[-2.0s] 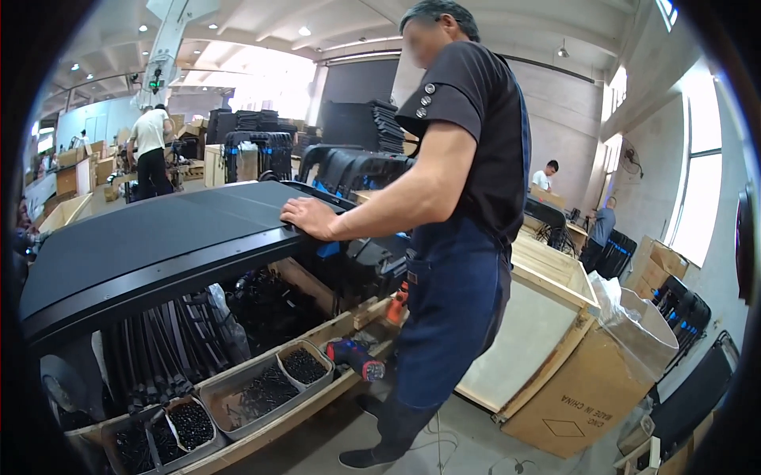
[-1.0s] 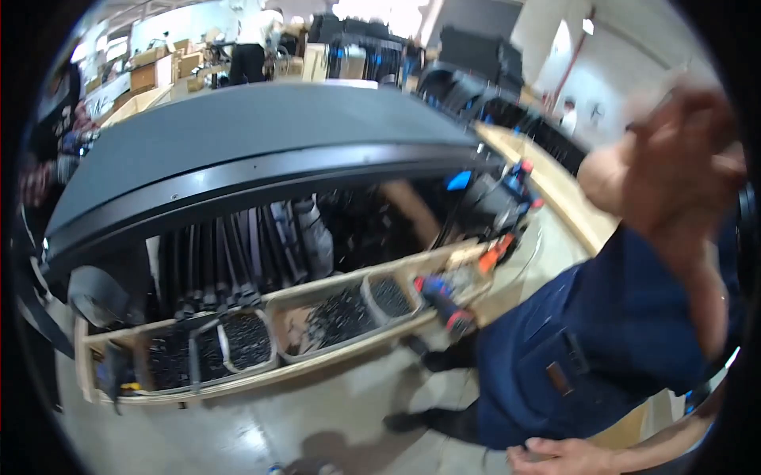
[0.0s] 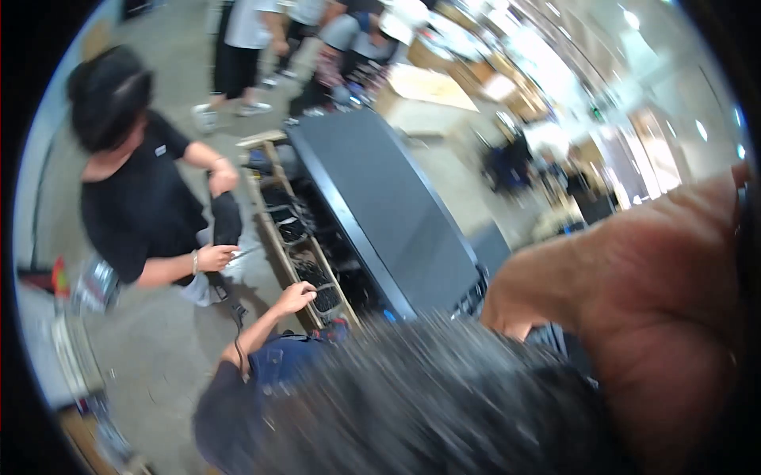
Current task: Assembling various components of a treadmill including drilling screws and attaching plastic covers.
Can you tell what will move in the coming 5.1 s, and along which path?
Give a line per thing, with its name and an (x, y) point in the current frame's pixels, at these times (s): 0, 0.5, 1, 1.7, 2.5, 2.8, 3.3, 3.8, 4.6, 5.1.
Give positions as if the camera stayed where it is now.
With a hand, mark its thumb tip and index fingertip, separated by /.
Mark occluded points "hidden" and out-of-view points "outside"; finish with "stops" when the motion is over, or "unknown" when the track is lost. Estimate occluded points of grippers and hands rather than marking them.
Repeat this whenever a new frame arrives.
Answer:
left hand: (318, 294)/(318, 290) (209, 297)/(210, 274) (166, 429)/(89, 392) (358, 253)/(360, 248) (275, 200)/(272, 201) (282, 204)/(279, 204) (300, 202)/(297, 202) (328, 211)/(324, 211) (337, 250)/(336, 252) (350, 245)/(349, 247)
right hand: (503, 188)/(482, 149) (536, 199)/(529, 167) (573, 136)/(587, 92) (577, 267)/(603, 245) (326, 405)/(331, 402) (328, 404)/(325, 405) (368, 409)/(369, 414) (334, 400)/(317, 413) (254, 421)/(254, 435) (264, 416)/(272, 425)

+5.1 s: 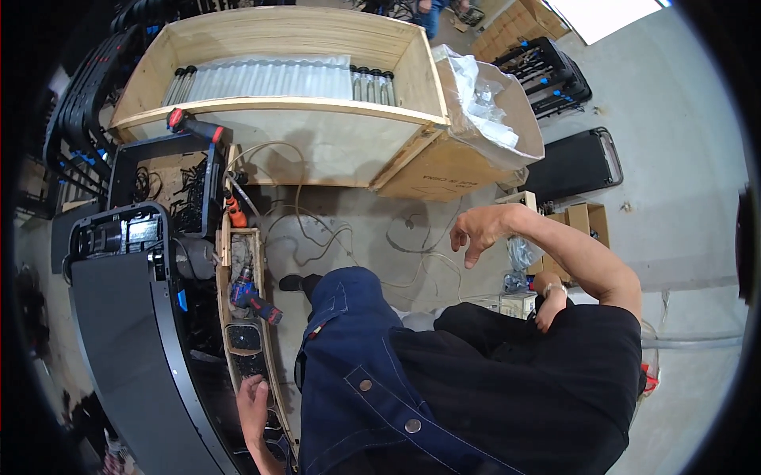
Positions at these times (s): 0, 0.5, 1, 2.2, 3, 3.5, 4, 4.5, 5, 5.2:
left hand: (263, 386)/(260, 381) (272, 395)/(269, 389) (274, 395)/(271, 391) (290, 405)/(286, 401) (292, 408)/(287, 402) (378, 293)/(373, 285) (283, 304)/(320, 302) (251, 374)/(252, 370) (305, 443)/(311, 451) (336, 455)/(365, 465)
right hand: (473, 267)/(459, 247) (445, 252)/(429, 231) (420, 252)/(404, 233) (424, 258)/(424, 242) (456, 238)/(463, 223) (291, 217)/(304, 227) (316, 312)/(296, 297) (273, 230)/(296, 242) (234, 240)/(253, 239) (224, 244)/(246, 242)

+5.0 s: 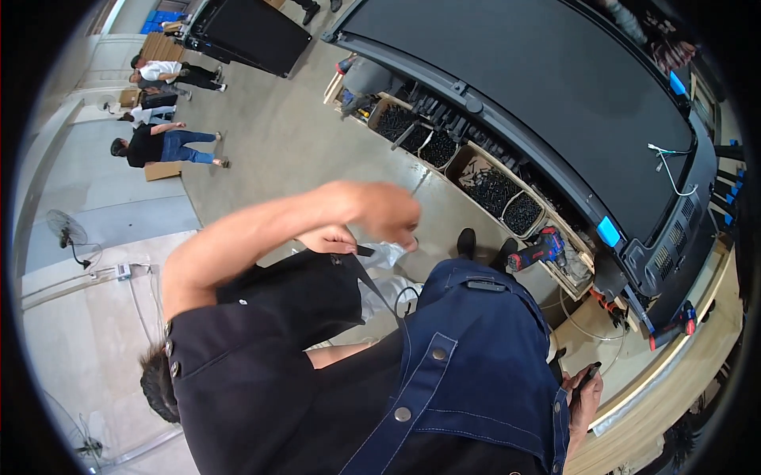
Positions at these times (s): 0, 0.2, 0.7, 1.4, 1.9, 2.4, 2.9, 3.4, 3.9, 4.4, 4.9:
black treadmill deck: (547, 89) (547, 89) (547, 89) (547, 89) (547, 89) (547, 89) (547, 89) (547, 89) (547, 89) (523, 68) (532, 91)
left hand: (413, 244)/(396, 230) (383, 284)/(347, 286) (414, 305)/(419, 296) (506, 318)/(510, 300) (498, 341)/(505, 317) (505, 346)/(510, 325) (513, 347)/(514, 327) (505, 345)/(520, 313) (414, 109)/(417, 119) (409, 71)/(432, 94) (413, 81)/(436, 94)
right hand: (595, 382)/(582, 376) (601, 373)/(586, 370) (589, 346)/(577, 351) (535, 333)/(547, 320) (531, 343)/(530, 325) (539, 346)/(535, 327) (542, 348)/(543, 328) (523, 348)/(526, 334) (557, 266)/(559, 264) (606, 222)/(590, 215) (625, 221)/(612, 221)

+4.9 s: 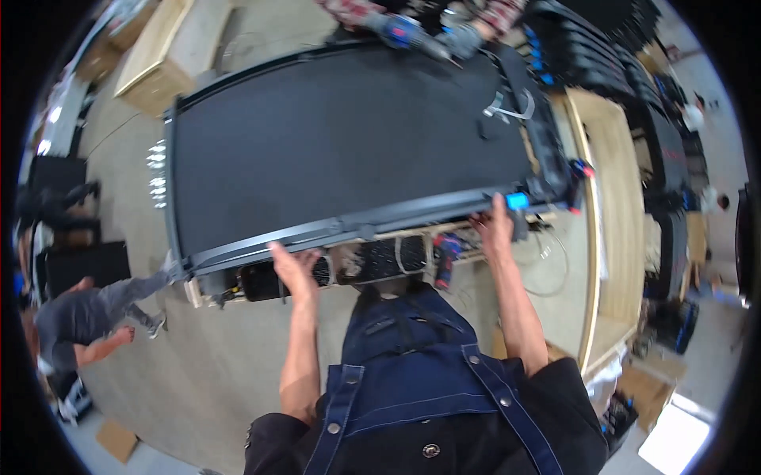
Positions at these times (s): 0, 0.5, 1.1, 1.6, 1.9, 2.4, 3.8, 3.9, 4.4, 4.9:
blue and red cordless drill: (447, 253) (457, 251) (511, 280) (511, 255) (502, 248) (502, 262) (564, 216) (569, 214) (572, 220) (563, 228)
small black L-shaped piece: (484, 134) (484, 134) (484, 134) (484, 134) (484, 134) (484, 134) (497, 147) (495, 147) hidden hidden
left hand: (274, 245)/(295, 236) (377, 267)/(377, 270) (415, 262)/(414, 262) (430, 252)/(429, 252) (436, 251)/(445, 254) (414, 236)/(431, 242) (490, 137)/(473, 135) (489, 135)/(475, 126) (472, 205)/(462, 204) (481, 197)/(481, 197)
right hand: (502, 197)/(490, 202) (447, 263)/(466, 257) (510, 305)/(509, 294) (508, 282)/(506, 254) (502, 279)/(499, 243) (491, 289)/(491, 267) (555, 230)/(556, 223) (559, 226)/(559, 220) (560, 233)/(559, 218) (553, 245)/(551, 233)

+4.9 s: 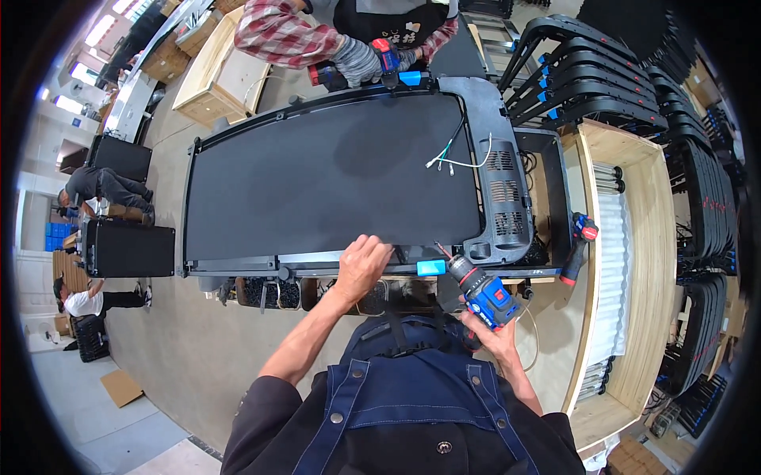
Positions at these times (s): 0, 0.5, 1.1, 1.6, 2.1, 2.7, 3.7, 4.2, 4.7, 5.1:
blue and red cordless drill: (486, 296) (458, 274) (446, 258) (426, 257) (440, 255) (459, 315) (448, 314) (432, 310) (439, 309) (457, 302)
left hand: (387, 250)/(382, 250) (404, 246)/(398, 238) (405, 244)/(400, 238) (409, 246)/(405, 239) (396, 258)/(393, 247) (379, 304)/(380, 301) (380, 301)/(373, 294) (368, 313)/(372, 305) (377, 311)/(376, 305) (390, 298)/(394, 296)
right hand: (465, 315)/(468, 299) (463, 299)/(473, 282) (462, 279)/(463, 263) (449, 267)/(440, 249) (467, 263)/(444, 238) (460, 340)/(463, 317) (448, 338)/(449, 316) (430, 340)/(427, 315) (431, 340)/(428, 316) (444, 337)/(442, 314)

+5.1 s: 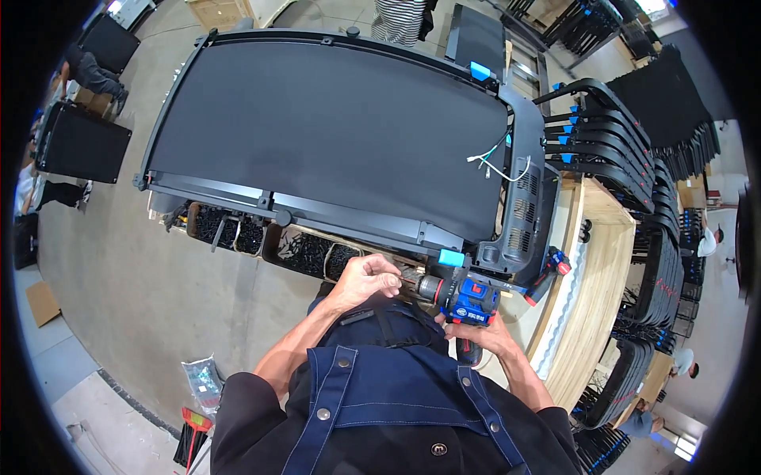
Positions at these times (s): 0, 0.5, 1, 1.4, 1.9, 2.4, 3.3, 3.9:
blue and red cordless drill: (467, 298) (488, 290) (486, 281) (490, 286) (488, 306) (477, 310) (464, 308) (463, 307)
left hand: (397, 276)/(397, 274) (415, 268)/(416, 270) (412, 262)/(418, 258) (406, 263)/(415, 261) (396, 275)/(396, 274) (388, 278)/(402, 274) (384, 269)/(396, 270) (390, 256)/(405, 262)
right hand: (447, 328)/(447, 306) (472, 318)/(473, 297) (473, 316)/(471, 292) (471, 322)/(468, 293) (468, 334)/(471, 312) (456, 339)/(456, 316) (445, 335)/(443, 316) (441, 336)/(445, 315)

